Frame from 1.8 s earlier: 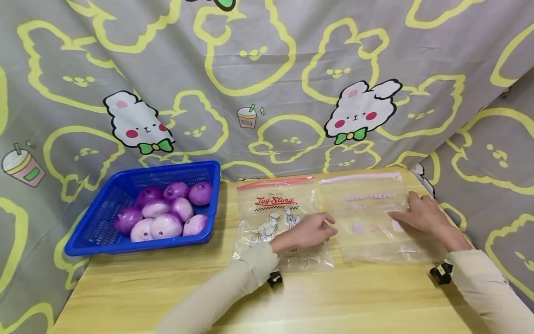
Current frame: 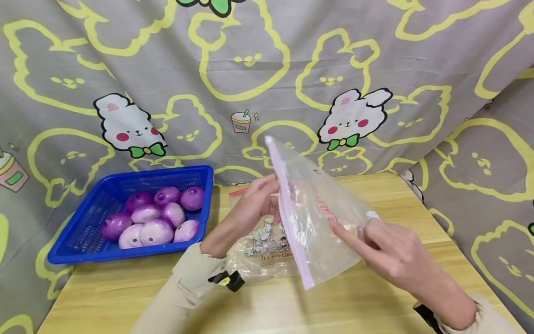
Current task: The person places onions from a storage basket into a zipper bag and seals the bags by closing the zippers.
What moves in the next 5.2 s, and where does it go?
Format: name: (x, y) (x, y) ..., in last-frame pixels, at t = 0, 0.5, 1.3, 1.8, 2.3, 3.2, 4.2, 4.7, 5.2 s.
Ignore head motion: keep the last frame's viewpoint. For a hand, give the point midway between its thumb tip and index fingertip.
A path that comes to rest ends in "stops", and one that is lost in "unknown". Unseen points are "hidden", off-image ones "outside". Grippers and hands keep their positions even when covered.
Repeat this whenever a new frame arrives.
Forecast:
clear bag with lavender zipper: (320, 213) (284, 233) (276, 219) (275, 214) (290, 204) (297, 179) (293, 210) (284, 201) (276, 208)
left hand: (290, 182) (277, 225) (281, 238) (251, 212) (267, 221) (267, 219) (264, 226) (254, 222) (239, 228)
right hand: (350, 231) (308, 254) (276, 240) (309, 210) (318, 197) (331, 178) (298, 205) (289, 201) (280, 195)

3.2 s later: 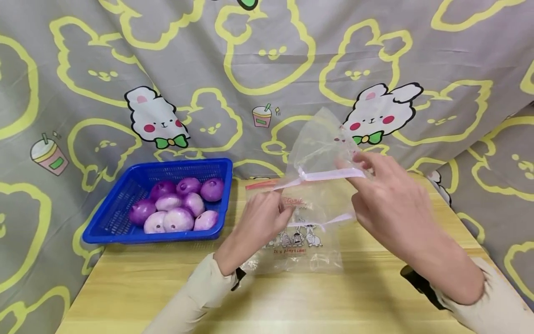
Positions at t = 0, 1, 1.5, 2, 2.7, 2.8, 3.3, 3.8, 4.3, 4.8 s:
clear bag with lavender zipper: (319, 174) (312, 206) (303, 196) (296, 203) (295, 203) (295, 203) (296, 201) stops
left hand: (285, 213) (282, 220) (272, 216) (257, 221) (216, 208) (209, 208) (183, 213) (178, 217) (176, 218) (172, 215)
right hand: (355, 175) (318, 201) (308, 197) (300, 190) (298, 185) (298, 185) (298, 184) (300, 184) stops

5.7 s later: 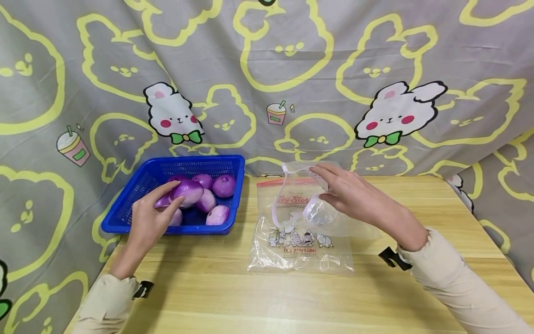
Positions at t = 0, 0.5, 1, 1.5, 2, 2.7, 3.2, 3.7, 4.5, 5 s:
peeled purple onion: (187, 194) (202, 194) (226, 199) (250, 204) (270, 208) (283, 211) hidden hidden hidden hidden
left hand: (179, 191) (193, 195) (218, 202) (241, 206) (264, 207) (275, 210) (270, 207) (274, 216) (253, 212) (229, 202)

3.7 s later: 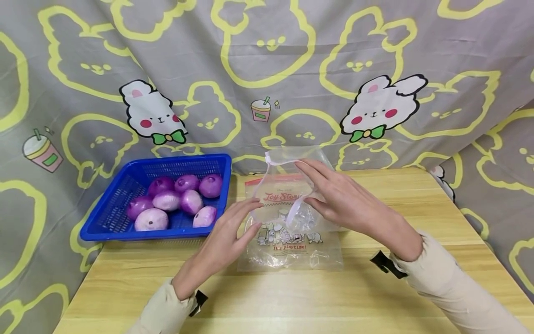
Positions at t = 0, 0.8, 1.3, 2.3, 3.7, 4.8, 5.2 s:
peeled purple onion: (191, 202) (191, 202) (191, 202) (189, 201) (195, 197) (219, 195) (235, 204)
left hand: (262, 215) (240, 212) (216, 203) (185, 200) (194, 198) (216, 199) (233, 207)

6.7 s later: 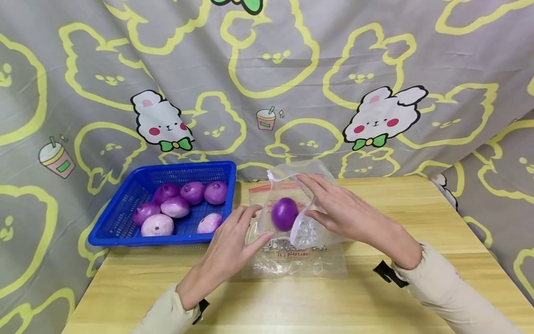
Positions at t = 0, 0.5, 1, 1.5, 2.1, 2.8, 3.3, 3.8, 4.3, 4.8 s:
clear bag with lavender zipper: (305, 203) (308, 203) (309, 203) (309, 203) (309, 204) (311, 204) (313, 204) stops
peeled purple onion: (285, 214) (317, 225) (317, 226) (317, 225) (319, 227) (321, 227) stops
peeled purple onion: (209, 224) (209, 224) (209, 224) (209, 224) (209, 224) (212, 222) (213, 221) (212, 217) (212, 208) (218, 200)
left hand: (268, 222) (264, 222) (253, 222) (237, 218) (215, 211) (210, 212) (215, 223) (209, 218) (210, 208) (213, 205)
right hand: (301, 196) (307, 195) (308, 196) (307, 196) (308, 196) (309, 196) (311, 197) stops

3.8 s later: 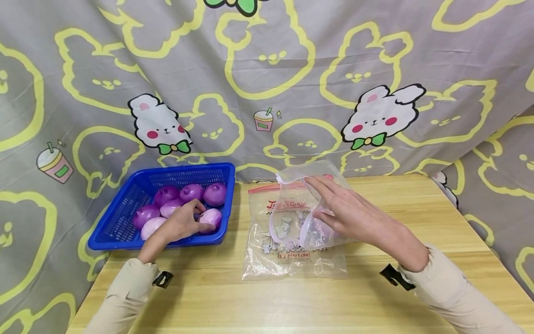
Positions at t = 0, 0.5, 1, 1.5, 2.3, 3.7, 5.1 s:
peeled purple onion: (210, 220) (209, 210) (215, 203) (236, 209) (263, 222) (312, 226) hidden
left hand: (208, 220) (209, 210) (212, 208) (231, 215) (260, 225) (286, 228) (256, 241)

